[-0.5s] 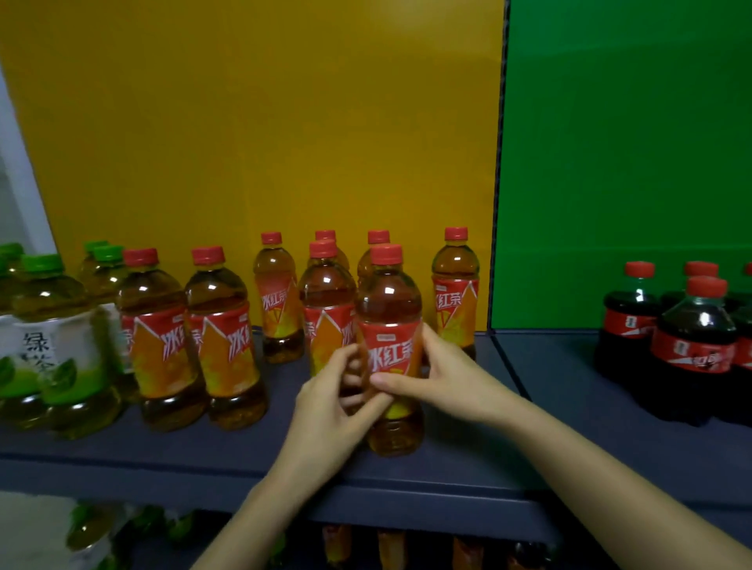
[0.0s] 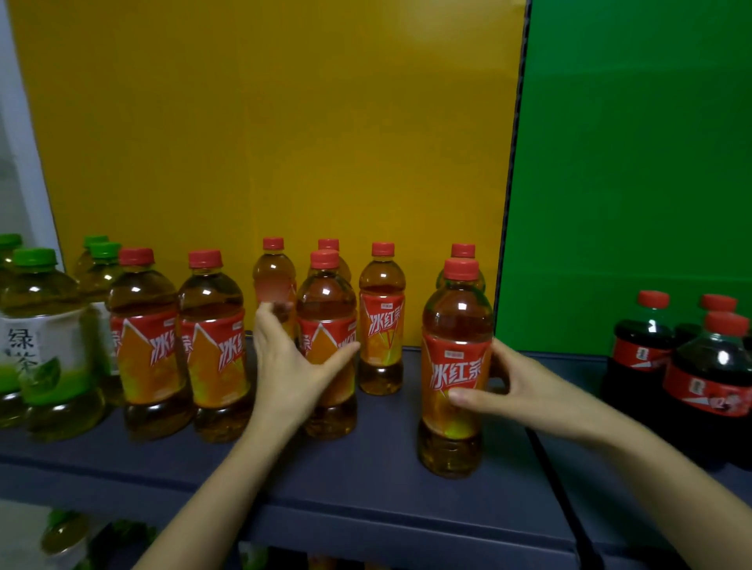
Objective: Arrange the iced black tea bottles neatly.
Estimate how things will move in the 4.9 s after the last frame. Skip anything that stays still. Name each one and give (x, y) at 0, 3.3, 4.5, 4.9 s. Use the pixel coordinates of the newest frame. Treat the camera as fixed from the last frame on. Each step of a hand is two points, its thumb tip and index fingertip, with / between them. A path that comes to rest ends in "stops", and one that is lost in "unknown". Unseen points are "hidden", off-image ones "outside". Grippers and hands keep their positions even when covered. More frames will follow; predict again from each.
iced black tea bottle with red cap: (456, 367) (520, 356) (462, 340) (462, 340)
iced black tea bottle with red cap: (327, 344) (316, 345) (404, 336) (404, 336)
left hand: (358, 344)/(290, 291) (344, 375)/(316, 332) (372, 375)/(369, 340) (139, 274)/(144, 277)
right hand: (449, 392)/(442, 332) (516, 425)/(512, 346) (462, 369)/(484, 319) (343, 329)/(349, 325)

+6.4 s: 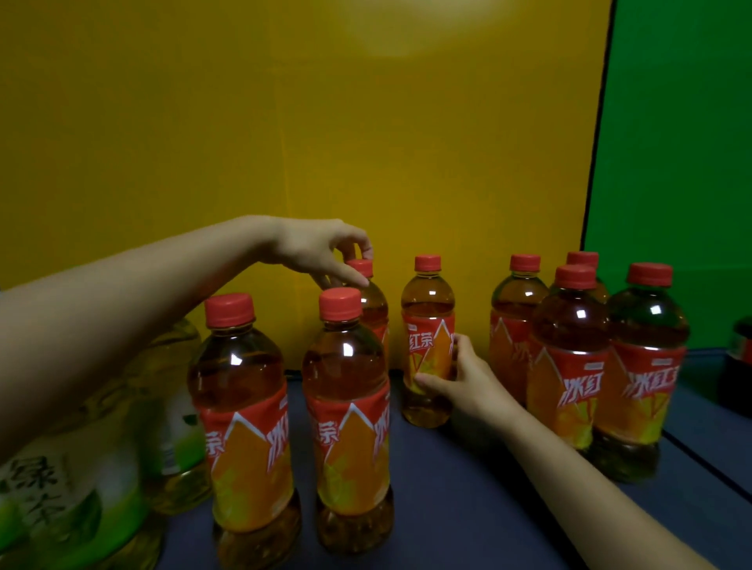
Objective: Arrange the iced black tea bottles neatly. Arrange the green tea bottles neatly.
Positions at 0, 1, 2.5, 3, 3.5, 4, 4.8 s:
iced black tea bottle with red cap: (370, 320) (386, 344) (359, 336) stops
iced black tea bottle with red cap: (428, 340) (439, 347) (432, 292) stops
iced black tea bottle with red cap: (244, 429) (244, 429) (351, 413) (387, 400) (389, 391) stops
iced black tea bottle with red cap: (348, 418) (348, 418) (459, 397) (465, 390) stops
green tea bottle with green cap: (71, 482) (71, 482) (71, 482) (71, 482) (71, 482) (71, 482) (31, 475)
left hand: (365, 284)/(369, 268) (383, 288)/(385, 267) (392, 494)/(340, 426) (426, 473)/(373, 410) (425, 457)/(372, 403) (174, 526)/(184, 529) outside
right hand: (412, 376)/(436, 332) (413, 391)/(449, 342) (448, 459)/(462, 390) (463, 458)/(469, 384) (460, 447)/(474, 373) (388, 503)/(378, 480) outside/(81, 458)

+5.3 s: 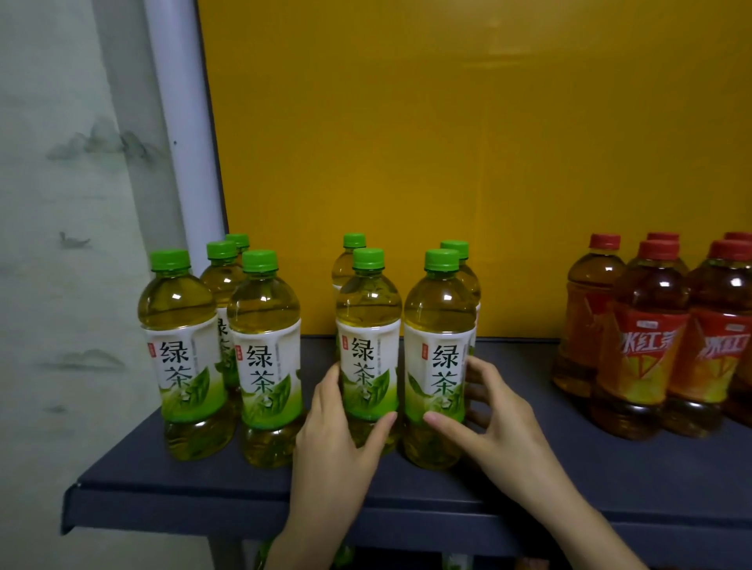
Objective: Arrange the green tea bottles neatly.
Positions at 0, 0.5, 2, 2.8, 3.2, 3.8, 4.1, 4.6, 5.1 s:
green tea bottle with green cap: (465, 284) (465, 284) (448, 282) (407, 283) (409, 277) (419, 280) (418, 269) stops
green tea bottle with green cap: (348, 266) (348, 266) (346, 273) (336, 316) (342, 312) (356, 279) (344, 300) stops
left hand: (395, 413)/(346, 354) (393, 414)/(343, 357) (363, 244)/(366, 234) (344, 251)/(358, 244) (353, 248)/(371, 241) (371, 246)/(391, 238) (323, 190)/(335, 188) (191, 220)/(204, 215) (238, 248)/(253, 237)
right hand: (423, 422)/(444, 358) (430, 410)/(449, 344) (434, 359)/(435, 321) (430, 358)/(417, 347) (433, 361)/(425, 354) (440, 373)/(428, 335) (467, 321)/(466, 295) (337, 171)/(317, 166) (221, 258)/(216, 242)

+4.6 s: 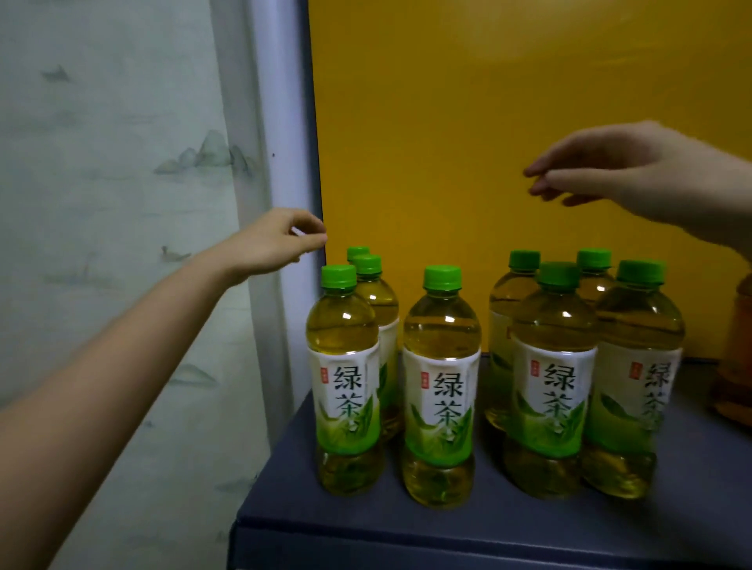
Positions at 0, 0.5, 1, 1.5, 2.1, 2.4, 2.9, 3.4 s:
green tea bottle with green cap: (441, 385) (441, 385) (441, 385) (441, 385) (441, 385) (438, 382) (461, 375) (459, 373)
green tea bottle with green cap: (344, 378) (344, 378) (344, 378) (344, 378) (344, 378) (342, 376) (375, 369) (379, 366)
green tea bottle with green cap: (380, 335) (378, 326) (406, 333) (436, 303) (460, 289) stops
green tea bottle with green cap: (356, 259) (354, 261) (371, 303) (385, 319) (386, 331) stops
left hand: (327, 234)/(331, 228) (361, 261)/(370, 250) (373, 259)/(381, 251) (386, 264)/(399, 251) (340, 210)/(369, 232) (364, 286)/(362, 264) (390, 283)/(402, 265) (393, 284)/(403, 264)
right hand: (546, 177)/(523, 172) (371, 274)/(351, 256) (421, 268)/(403, 260) (453, 274)/(428, 264) (449, 195)/(422, 209) (434, 298)/(405, 275) (452, 286)/(434, 260) (453, 286)/(433, 258)

